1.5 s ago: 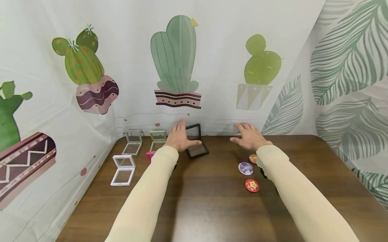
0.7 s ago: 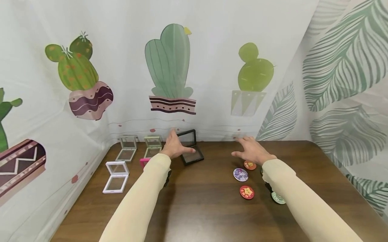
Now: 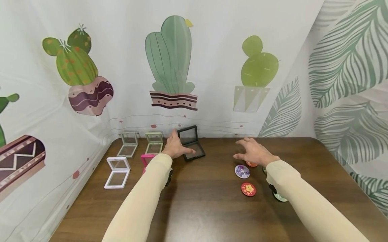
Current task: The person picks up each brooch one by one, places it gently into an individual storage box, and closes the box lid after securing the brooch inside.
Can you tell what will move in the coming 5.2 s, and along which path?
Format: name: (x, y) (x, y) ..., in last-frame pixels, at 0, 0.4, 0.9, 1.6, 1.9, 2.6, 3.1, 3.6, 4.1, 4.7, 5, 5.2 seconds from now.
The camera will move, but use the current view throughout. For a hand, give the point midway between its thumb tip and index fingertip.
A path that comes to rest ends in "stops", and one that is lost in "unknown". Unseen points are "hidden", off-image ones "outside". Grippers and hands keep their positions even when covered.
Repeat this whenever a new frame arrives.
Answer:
purple round brooch: (242, 171) (242, 171) (242, 171) (242, 171) (242, 171) (241, 169) (238, 165) (232, 159) (227, 154) (223, 150) (219, 148) (217, 147)
left hand: (180, 139) (180, 141) (180, 143) (181, 145) (182, 145) (183, 147) (182, 149) stops
right hand: (230, 149) (230, 152) (230, 158) (235, 171) (237, 172) (238, 170) (233, 165) (228, 160) (223, 155) (218, 151) (215, 149) (213, 149)

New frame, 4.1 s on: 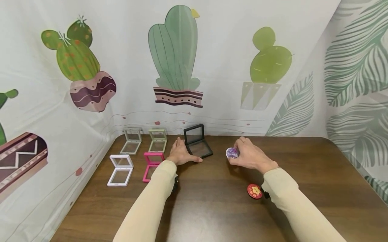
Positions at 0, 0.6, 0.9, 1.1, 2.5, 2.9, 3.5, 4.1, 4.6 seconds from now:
purple round brooch: (233, 154) (229, 149) (225, 147) (223, 146) (210, 143) (207, 144) (203, 145) (200, 147) (199, 147)
right hand: (229, 155) (224, 150) (221, 148) (219, 148) (207, 146) (204, 145) (200, 147) (197, 148) (196, 148)

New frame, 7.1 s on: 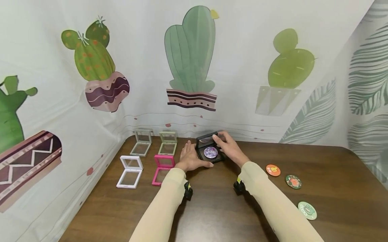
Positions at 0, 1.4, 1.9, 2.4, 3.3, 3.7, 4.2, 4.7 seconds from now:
right hand: (210, 135) (215, 144) (214, 149) (214, 150) stops

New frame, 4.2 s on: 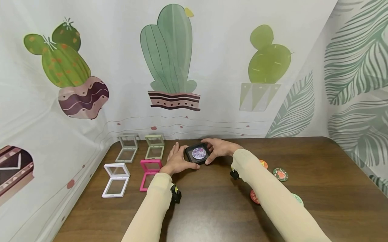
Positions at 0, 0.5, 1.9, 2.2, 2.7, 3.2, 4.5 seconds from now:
black display box: (198, 154) (198, 154) (207, 156) (211, 155) (217, 154) (224, 154) (240, 153)
purple round brooch: (199, 153) (199, 153) (208, 154) (213, 153) (218, 153) (225, 152) (242, 151)
left hand: (190, 157) (189, 157) (192, 150) (185, 147) (162, 143) (145, 146) (140, 159)
right hand: (199, 151) (199, 151) (209, 152) (213, 151) (219, 151) (225, 150) (241, 150)

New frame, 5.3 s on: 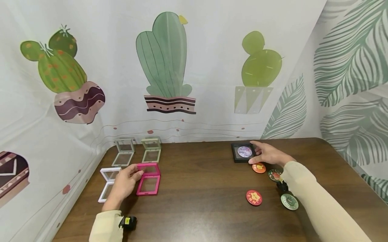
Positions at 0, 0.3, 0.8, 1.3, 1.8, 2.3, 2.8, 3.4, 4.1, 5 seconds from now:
black display box: (244, 153) (247, 152) (254, 151) (260, 150) stops
purple round brooch: (245, 152) (247, 151) (255, 151) (261, 150) stops
pink display box: (149, 179) (149, 179) (151, 178) (159, 178) (168, 177) (174, 176) (180, 173) (186, 171) stops
left hand: (139, 170) (140, 171) (142, 170) (150, 170) (159, 169) (165, 168) (170, 165) (175, 164) (178, 171) (178, 178)
right hand: (245, 151) (247, 151) (255, 150) (262, 150) (264, 147) (264, 139) (256, 153) (254, 165) (254, 168) (254, 169)

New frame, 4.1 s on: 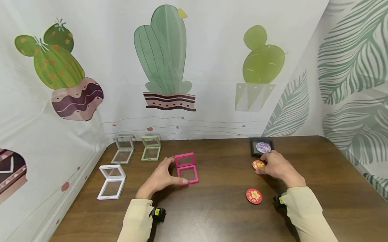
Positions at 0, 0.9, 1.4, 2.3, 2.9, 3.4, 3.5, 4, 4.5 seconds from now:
pink display box: (187, 168) (187, 168) (191, 168) (196, 169) (198, 169) (202, 169) stops
orange round brooch: (259, 165) (259, 166) (256, 165) (239, 164) (228, 165) (220, 167) (218, 167) (209, 169) (205, 170)
left hand: (178, 169) (178, 176) (182, 176) (188, 176) (188, 175) (192, 174) stops
right hand: (255, 166) (254, 167) (252, 166) (234, 165) (224, 167) (216, 168) (215, 169) (206, 171) (201, 173)

